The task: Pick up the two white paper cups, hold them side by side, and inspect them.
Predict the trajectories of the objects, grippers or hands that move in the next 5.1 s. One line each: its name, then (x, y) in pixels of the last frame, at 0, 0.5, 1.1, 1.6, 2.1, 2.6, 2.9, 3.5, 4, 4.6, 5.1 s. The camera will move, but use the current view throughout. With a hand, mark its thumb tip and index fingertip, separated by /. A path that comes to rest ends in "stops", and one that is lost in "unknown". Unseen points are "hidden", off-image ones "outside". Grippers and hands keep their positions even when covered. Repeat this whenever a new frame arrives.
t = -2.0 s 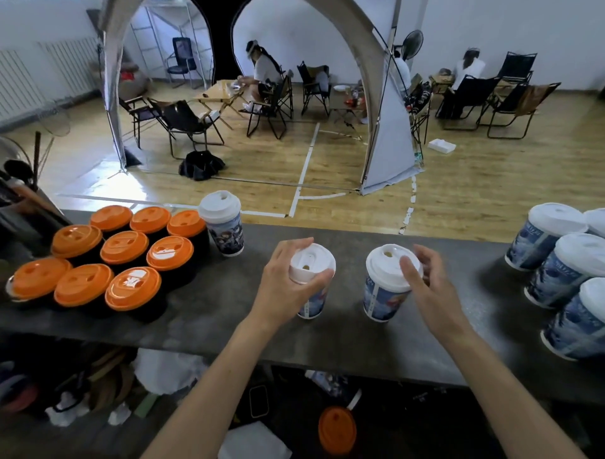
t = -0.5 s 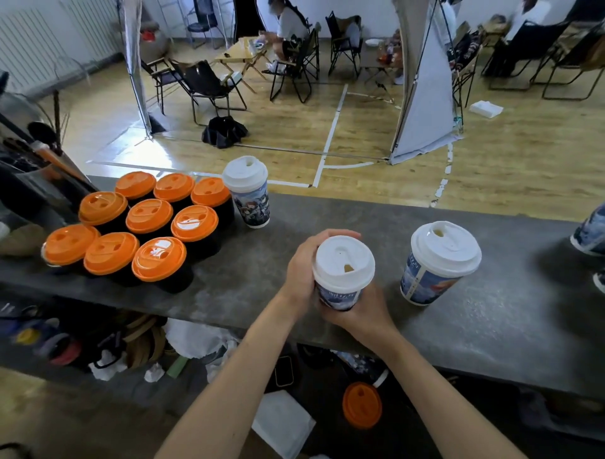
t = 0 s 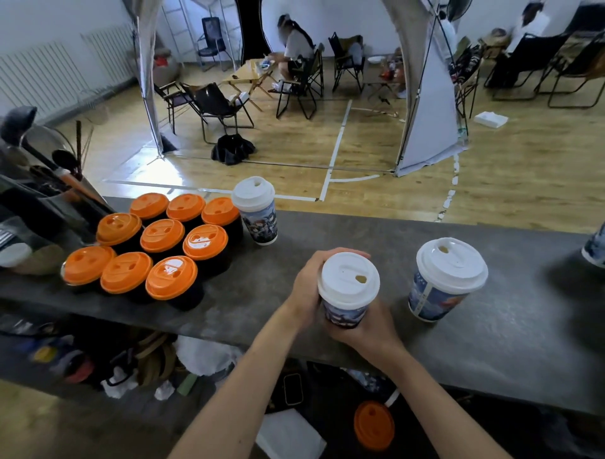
white-lidded paper cup with blue print: (347, 290) (352, 288) (352, 286) (352, 287) (352, 287) (353, 287) (352, 288) (355, 285) stops
left hand: (335, 256)/(364, 260) (338, 250)/(358, 254) (339, 250)/(365, 256) (344, 248)/(365, 255) (345, 247)/(367, 252) (340, 251)/(364, 250) (344, 250)/(369, 257) (341, 249)/(364, 247) (350, 245)/(374, 246) (351, 245)/(373, 250) (341, 250)/(368, 251)
right hand: (321, 324)/(337, 279) (325, 326)/(344, 276) (324, 320)/(346, 271) (322, 321)/(349, 273) (324, 319)/(350, 275) (323, 316)/(351, 272) (322, 318)/(350, 273) (325, 316)/(353, 272) (330, 316)/(351, 272) (329, 312)/(360, 273) (326, 313)/(357, 268)

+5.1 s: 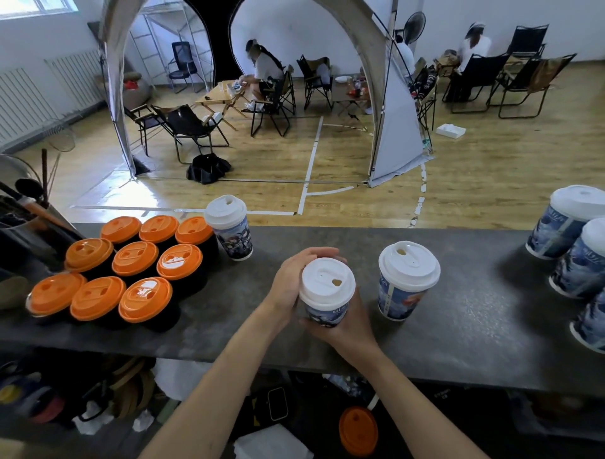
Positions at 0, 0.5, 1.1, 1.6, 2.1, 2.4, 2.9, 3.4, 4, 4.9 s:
white-lidded paper cup with blue print: (327, 292) (324, 290) (324, 291) (323, 290) (321, 290) (324, 292) (323, 291) (326, 291) (327, 283) (318, 248)
white-lidded paper cup with blue print: (230, 227) (230, 227) (230, 227) (230, 227) (230, 227) (230, 227) (230, 227) (230, 227) (230, 227) (275, 291)
left hand: (310, 260)/(334, 258) (300, 262)/(321, 257) (305, 261)/(323, 257) (300, 263)/(320, 261) (302, 264)/(322, 267) (308, 257)/(332, 259) (312, 255)/(334, 266) (309, 254)/(333, 255) (263, 213)/(246, 203) (298, 300)/(272, 254)
right hand: (300, 321)/(327, 275) (302, 325)/(331, 290) (301, 324)/(331, 285) (301, 324)/(330, 284) (302, 326)/(329, 289) (304, 327)/(321, 283) (302, 326)/(322, 283) (307, 329)/(320, 283) (308, 319)/(333, 287) (300, 279)/(322, 262)

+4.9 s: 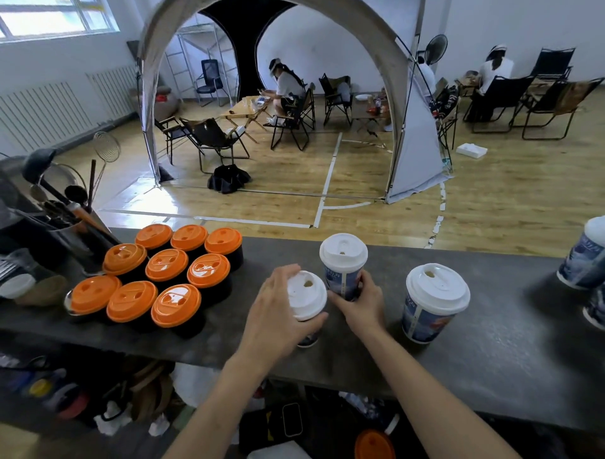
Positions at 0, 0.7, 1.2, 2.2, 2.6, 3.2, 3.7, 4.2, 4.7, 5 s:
white-lidded paper cup with blue print: (305, 307) (328, 317) (324, 321) (339, 330) (340, 328) (341, 328) (344, 327) (346, 325) stops
left hand: (325, 317)/(301, 269) (343, 349)/(323, 302) (303, 293)/(324, 284) (310, 300)/(333, 297) (316, 296)/(343, 296) (321, 294)/(347, 295) (324, 292)/(350, 296) (325, 287)/(351, 293) (329, 288)/(345, 295) (323, 290)/(345, 294)
right hand: (324, 295)/(346, 279) (322, 340)/(340, 301) (321, 357)/(331, 307) (311, 362)/(330, 310) (316, 361)/(336, 307) (315, 356)/(339, 305) (318, 356)/(335, 308) (320, 354)/(339, 306) (320, 354)/(340, 305) (323, 353)/(349, 309)

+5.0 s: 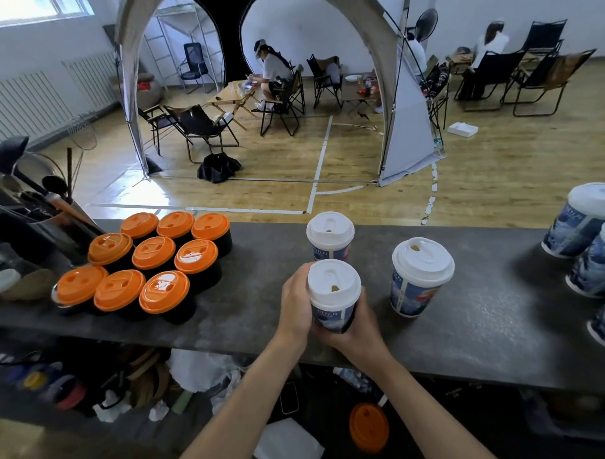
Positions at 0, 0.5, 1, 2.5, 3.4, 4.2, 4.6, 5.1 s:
white-lidded paper cup with blue print: (334, 295) (334, 297) (331, 298) (333, 299) (335, 297) (331, 299) (339, 234) (370, 115)
left hand: (310, 268)/(332, 271) (313, 272)/(334, 266) (309, 272)/(330, 266) (322, 262)/(345, 268) (320, 265)/(343, 266) (309, 257)/(334, 268) (343, 187)/(368, 206) (381, 56)/(391, 79)
right hand: (313, 330)/(337, 286) (307, 330)/(334, 282) (308, 331)/(331, 282) (309, 329)/(331, 280) (309, 331)/(331, 281) (314, 333)/(330, 286) (356, 233)/(292, 241) (435, 124)/(340, 150)

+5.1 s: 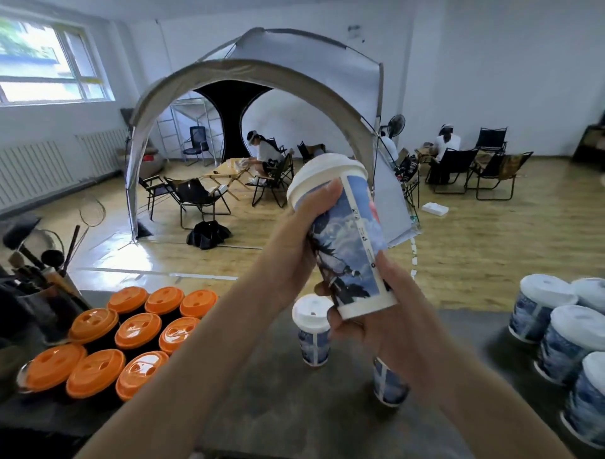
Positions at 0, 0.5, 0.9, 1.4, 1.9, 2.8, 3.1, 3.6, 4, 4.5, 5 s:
white-lidded paper cup with blue print: (342, 237) (370, 91) outside outside outside outside outside outside (475, 23) (475, 184) (493, 297)
left hand: (349, 198)/(359, 205) (391, 23)/(396, 48) outside outside outside outside outside outside outside (454, 176)/(467, 179) (531, 296)/(496, 250)
right hand: (382, 260)/(321, 260) (417, 80)/(357, 99) outside/(381, 4) outside outside outside outside outside outside/(496, 31) (506, 163)/(539, 172) (477, 332)/(500, 326)

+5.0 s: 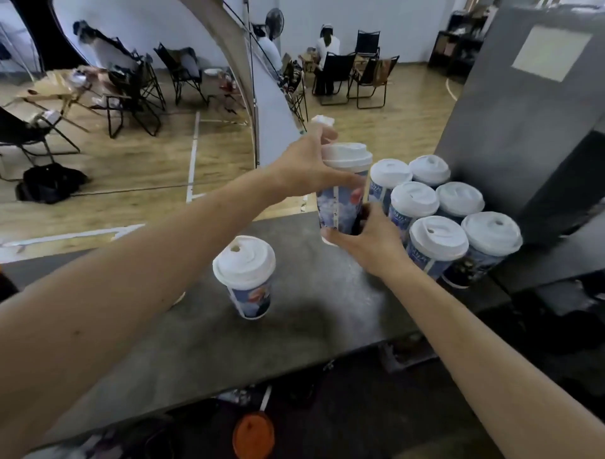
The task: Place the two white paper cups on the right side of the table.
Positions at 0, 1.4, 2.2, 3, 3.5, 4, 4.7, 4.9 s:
white-lidded paper cup with blue print: (342, 192) (349, 201) (358, 192) stops
white-lidded paper cup with blue print: (247, 276) (247, 276) (236, 215) outside outside outside outside outside
left hand: (363, 181)/(335, 138) (352, 206)/(346, 155) (254, 176)/(237, 141) outside outside outside outside outside
right hand: (322, 231)/(344, 219) (341, 258)/(348, 239) (206, 256)/(226, 232) outside/(182, 9) outside outside outside outside

